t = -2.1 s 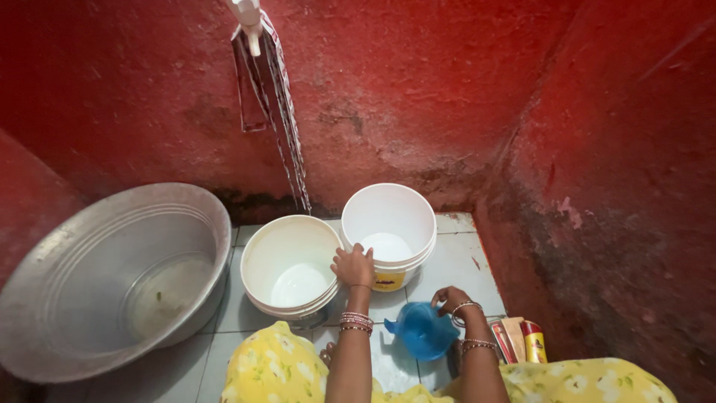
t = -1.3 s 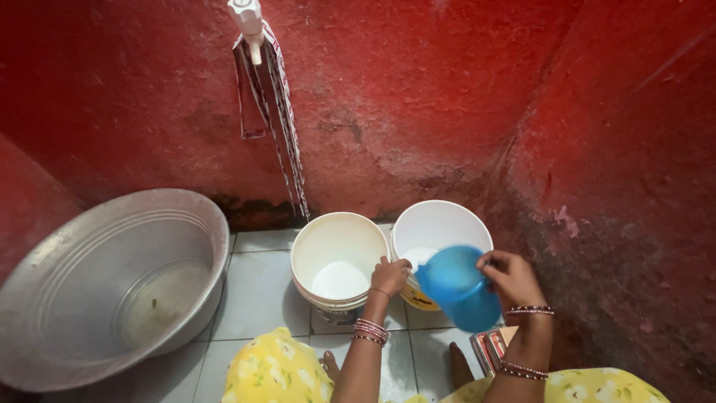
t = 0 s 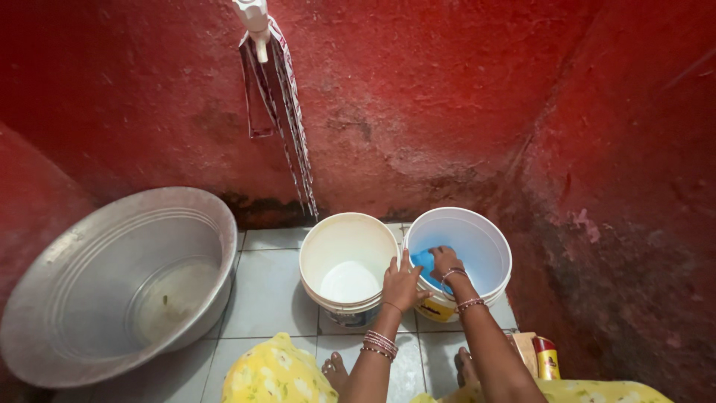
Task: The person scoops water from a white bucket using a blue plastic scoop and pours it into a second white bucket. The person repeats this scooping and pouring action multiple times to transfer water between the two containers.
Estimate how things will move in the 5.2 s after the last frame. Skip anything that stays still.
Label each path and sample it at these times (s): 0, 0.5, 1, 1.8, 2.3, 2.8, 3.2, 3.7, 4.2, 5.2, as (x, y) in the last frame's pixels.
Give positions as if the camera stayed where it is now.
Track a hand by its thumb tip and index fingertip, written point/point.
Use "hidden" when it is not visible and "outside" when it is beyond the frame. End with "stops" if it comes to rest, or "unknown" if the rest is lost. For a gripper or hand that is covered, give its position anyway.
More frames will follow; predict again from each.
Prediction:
blue plastic scoop mug: (430, 266) (431, 270) (454, 234) (420, 306) (415, 305) (415, 320) (411, 325) (419, 321) (360, 244) (350, 276)
left hand: (430, 296)/(422, 267) (427, 296)/(413, 267) (408, 256)/(404, 235) (400, 294)/(397, 282) (393, 299)/(389, 302) (399, 310)/(399, 293) (406, 303)/(399, 295) (370, 256)/(368, 255) (332, 250)/(321, 241) (360, 245)/(342, 234)
right hand: (430, 273)/(427, 249) (433, 263)/(426, 251) (452, 260)/(451, 249) (421, 334)/(416, 329) (419, 321)/(423, 320) (410, 339)/(407, 319) (431, 306)/(431, 305) (429, 299)/(426, 286) (381, 245)/(386, 233) (435, 263)/(438, 261)

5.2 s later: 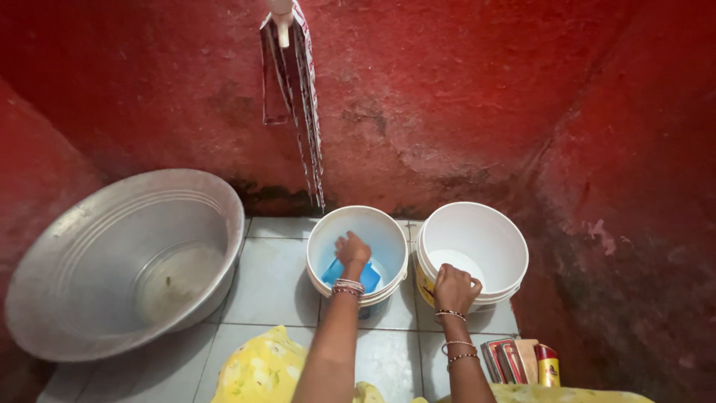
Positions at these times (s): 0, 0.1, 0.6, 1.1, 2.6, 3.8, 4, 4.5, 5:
blue plastic scoop mug: (352, 274) (354, 276) (354, 240) (439, 335) (456, 260) (447, 259) (451, 260) (409, 296) (410, 320)
left hand: (365, 244)/(347, 232) (357, 252)/(339, 240) (375, 231)/(375, 235) (452, 332)/(446, 311) (405, 282)/(403, 272) (407, 290)/(405, 276) (406, 289)/(407, 274) (374, 246)/(391, 244) (397, 254)/(399, 249)
right hand: (441, 268)/(444, 266) (443, 270)/(443, 273) (435, 266)/(434, 267) (447, 299)/(438, 287) (479, 278)/(490, 269) (446, 289)/(440, 280) (447, 261)/(442, 250) (427, 303)/(424, 296) (397, 380)/(398, 353)

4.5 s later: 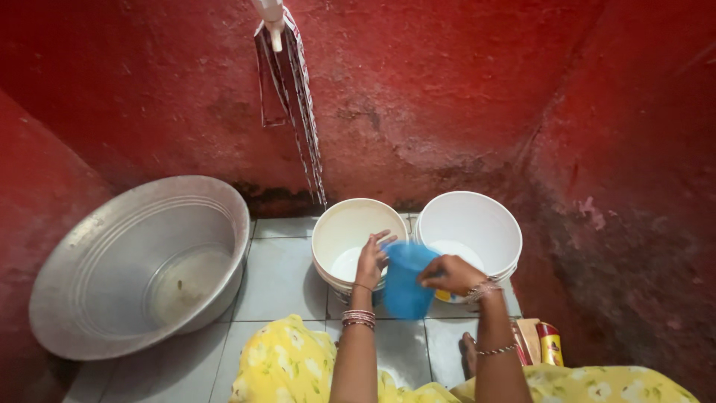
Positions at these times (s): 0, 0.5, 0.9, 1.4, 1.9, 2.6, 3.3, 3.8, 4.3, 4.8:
blue plastic scoop mug: (408, 279) (412, 305) (413, 309) (384, 227) (362, 255) (360, 260) (412, 279) (412, 312) (427, 327) (428, 190)
left hand: (372, 236)/(388, 232) (395, 241)/(396, 237) (389, 239)/(395, 237) (318, 241)/(322, 235) (358, 245)/(345, 236) (364, 256)/(363, 250) (401, 242)/(414, 232) (409, 265)/(403, 255) (406, 251)/(406, 250) (402, 258)/(405, 248)
right hand: (425, 284)/(423, 278) (402, 363)/(402, 338) (413, 286)/(414, 292) (390, 254)/(390, 239) (380, 289)/(373, 271) (376, 302)/(371, 273) (430, 276)/(434, 264) (415, 346)/(408, 329) (429, 294)/(426, 297) (424, 200)/(421, 195)

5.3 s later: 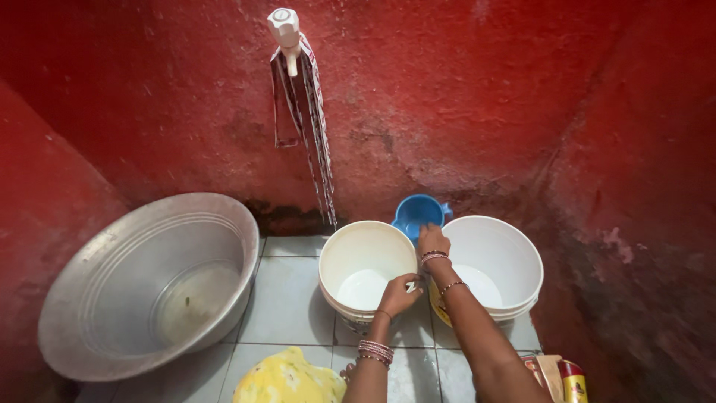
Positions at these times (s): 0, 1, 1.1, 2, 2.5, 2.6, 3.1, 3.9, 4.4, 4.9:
blue plastic scoop mug: (420, 217) (444, 234) (439, 232) (437, 222) (431, 232) (435, 240) (419, 222) (416, 246) (419, 242) (420, 217)
cream-white bucket with dark label: (368, 274) (370, 275) (369, 277) (368, 276) (374, 286) (375, 295) (370, 270) (369, 298) (368, 291) (369, 259)
white bucket with yellow label: (487, 270) (487, 270) (487, 270) (487, 270) (486, 297) (490, 309) (479, 278) (484, 307) (484, 303) (483, 269)
left hand: (422, 290)/(422, 279) (420, 293)/(422, 283) (420, 294)/(424, 284) (411, 292)/(421, 276) (427, 307)/(420, 302) (424, 320)/(422, 319) (408, 285)/(412, 281) (418, 332)/(409, 325) (417, 312)/(413, 307) (398, 280)/(401, 278)
right hand: (424, 224)/(429, 223) (432, 265)/(434, 259) (429, 264)/(430, 257) (435, 266)/(441, 236) (442, 318)/(438, 307) (446, 326)/(443, 315) (456, 303)/(440, 287) (455, 337)/(450, 324) (446, 324)/(432, 305) (463, 292)/(447, 278)

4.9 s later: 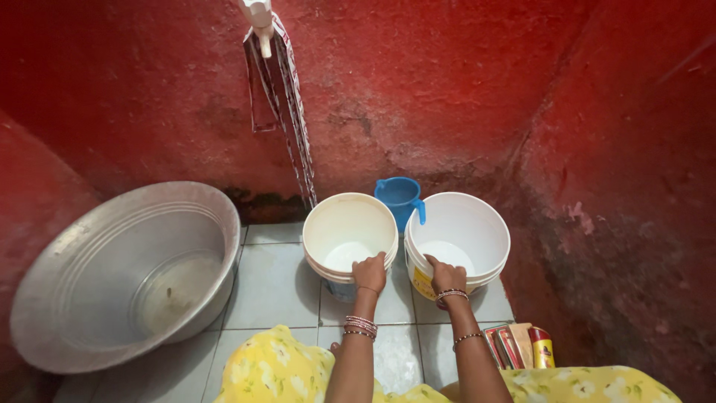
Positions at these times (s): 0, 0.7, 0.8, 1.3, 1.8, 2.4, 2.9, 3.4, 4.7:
blue plastic scoop mug: (398, 200) (399, 232) (400, 226) (397, 203) (400, 222) (400, 233) (403, 220) (409, 206) (451, 254)
cream-white bucket with dark label: (350, 244) (349, 283) (349, 278) (346, 244) (353, 274) (329, 261) (332, 266) (366, 257) (365, 253)
white bucket with yellow label: (456, 245) (461, 287) (460, 281) (457, 246) (461, 272) (461, 286) (462, 270) (465, 258) (468, 276)
left hand: (379, 263)/(382, 261) (396, 308)/(394, 296) (399, 292)/(398, 286) (376, 259)/(380, 252) (399, 299)/(388, 295) (377, 253)/(376, 255) (375, 269)/(377, 260) (400, 278)/(406, 267) (418, 285)/(404, 269)
right hand: (442, 270)/(426, 258) (429, 315)/(424, 305) (424, 305)/(420, 295) (436, 267)/(424, 254) (437, 302)/(427, 288) (417, 313)/(412, 286) (423, 287)/(412, 263) (436, 286)/(433, 272) (463, 258)/(467, 250)

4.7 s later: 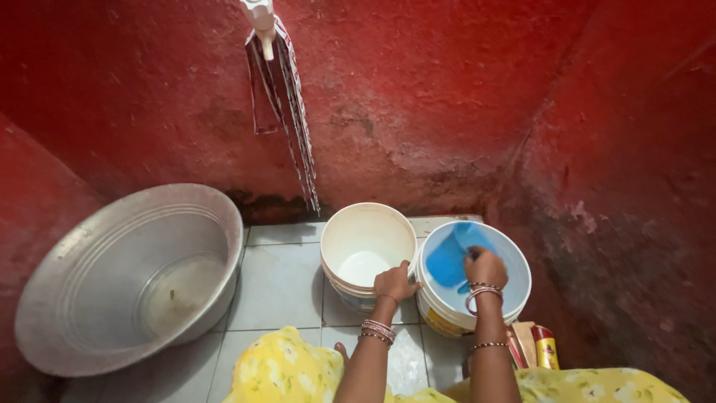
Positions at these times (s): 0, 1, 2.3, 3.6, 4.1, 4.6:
blue plastic scoop mug: (455, 254) (447, 257) (451, 252) (453, 241) (452, 265) (449, 239)
cream-white bucket with dark label: (368, 254) (332, 260) (356, 269) (362, 231) (357, 269) (326, 236)
white bucket with yellow label: (472, 276) (454, 249) (452, 240) (456, 236) (457, 261) (451, 233)
left hand: (422, 285)/(407, 269) (374, 265)/(377, 250) (407, 276)/(401, 249) (380, 259)/(386, 251) (389, 294)/(397, 282) (356, 252)/(353, 252)
right hand: (467, 258)/(471, 250) (457, 278)/(438, 270) (438, 276)/(427, 258) (452, 273)/(445, 257) (455, 304)/(442, 290) (442, 266)/(441, 257)

